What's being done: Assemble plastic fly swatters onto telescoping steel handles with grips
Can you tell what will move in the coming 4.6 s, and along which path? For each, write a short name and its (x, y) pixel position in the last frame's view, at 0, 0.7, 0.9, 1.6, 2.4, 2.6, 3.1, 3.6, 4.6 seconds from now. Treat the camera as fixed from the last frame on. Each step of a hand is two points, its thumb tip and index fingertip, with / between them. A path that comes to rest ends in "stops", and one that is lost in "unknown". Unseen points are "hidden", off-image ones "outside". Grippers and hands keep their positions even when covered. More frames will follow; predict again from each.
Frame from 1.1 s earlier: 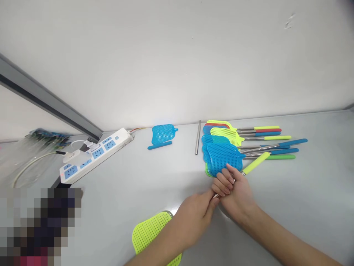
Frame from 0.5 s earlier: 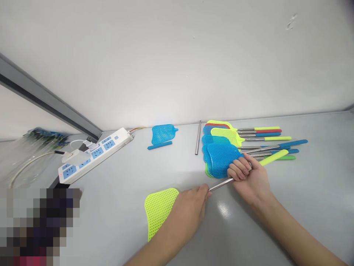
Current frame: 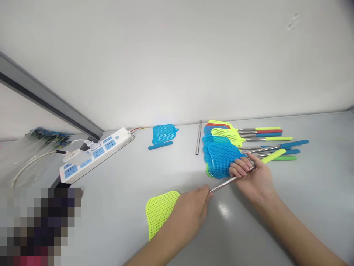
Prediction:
neon yellow fly swatter: (163, 211) (161, 212) (161, 212) (164, 220) (170, 196) (198, 188) (195, 189) (193, 190) (196, 194)
left hand: (209, 195)/(207, 203) (209, 194)/(205, 206) (208, 195)/(206, 206) (212, 199)/(210, 211) (209, 186)/(213, 187) (194, 174)/(194, 165) (192, 171)/(197, 170) (193, 173)/(196, 171) (197, 176)/(199, 176)
right hand: (249, 153)/(253, 168) (250, 156)/(256, 172) (250, 157)/(256, 173) (241, 165)/(244, 184) (255, 155)/(261, 173) (266, 152)/(272, 168) (271, 153)/(276, 166) (266, 154)/(270, 168) (261, 158)/(262, 176)

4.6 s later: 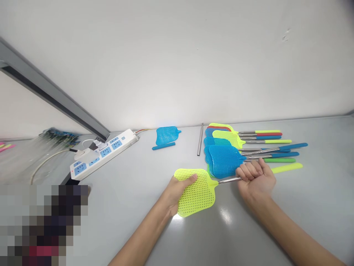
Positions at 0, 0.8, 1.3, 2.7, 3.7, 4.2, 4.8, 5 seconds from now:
neon yellow fly swatter: (197, 192) (206, 195) (207, 196) stops
left hand: (198, 175)/(200, 176) (204, 177)/(208, 177) stops
right hand: (259, 159)/(261, 177) (248, 161)/(252, 178) (248, 160)/(254, 176) (243, 161)/(251, 175) (241, 160)/(250, 173) stops

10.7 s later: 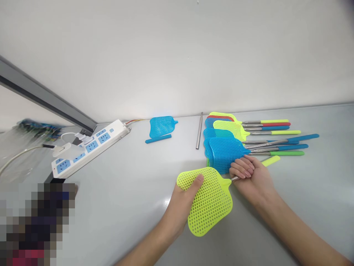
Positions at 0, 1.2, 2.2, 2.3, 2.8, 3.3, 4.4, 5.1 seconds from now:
right hand: (244, 157)/(255, 170) (243, 156)/(253, 169) (252, 158)/(259, 177) (250, 158)/(257, 177) (247, 158)/(255, 174) (247, 158)/(255, 174) stops

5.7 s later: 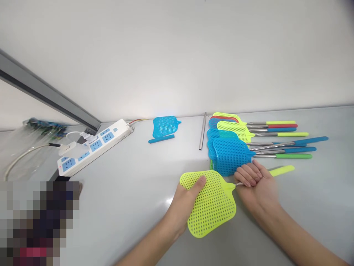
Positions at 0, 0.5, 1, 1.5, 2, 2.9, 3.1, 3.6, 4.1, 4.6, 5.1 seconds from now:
neon yellow fly swatter: (211, 202) (211, 201) (211, 202) (211, 200) (212, 197) (200, 186) (192, 178) (191, 175) (216, 152) (227, 139) (231, 139)
left hand: (205, 177)/(210, 179) (205, 176)/(209, 177) (205, 178)/(210, 179) (204, 177)/(210, 177) (203, 175)/(210, 172) (194, 166)/(200, 166) (184, 161)/(190, 160) (181, 158)/(188, 159) (185, 162)/(192, 169) (184, 163)/(192, 170) (188, 164)/(194, 170)
right hand: (252, 161)/(261, 179) (250, 159)/(260, 177) (257, 161)/(264, 179) (253, 159)/(262, 176) (252, 156)/(260, 171) (246, 154)/(254, 167) (241, 151)/(240, 161) (234, 158)/(232, 154) (258, 142)/(260, 141) (271, 142)/(278, 146) (274, 144)/(282, 144)

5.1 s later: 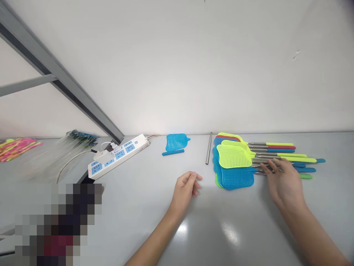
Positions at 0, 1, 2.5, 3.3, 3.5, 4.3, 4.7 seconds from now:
telescoping steel rod: (209, 148) (209, 148) (209, 151) (242, 183) (234, 183) (240, 186) (239, 189)
blue handle grip: (173, 152) (173, 152) (173, 152) (173, 152) (173, 152) (173, 152) (173, 159)
left hand: (198, 173)/(203, 180) (199, 174)/(203, 181) (203, 162)/(205, 167) (211, 193)/(214, 202) (205, 186)/(208, 196) (180, 163)/(179, 150) (178, 161)/(179, 159)
right hand: (272, 161)/(279, 161) (225, 179)/(219, 180) (221, 180)/(216, 181) (221, 179)/(213, 188) (219, 177)/(214, 190) (220, 179)/(212, 184) (225, 175)/(209, 181)

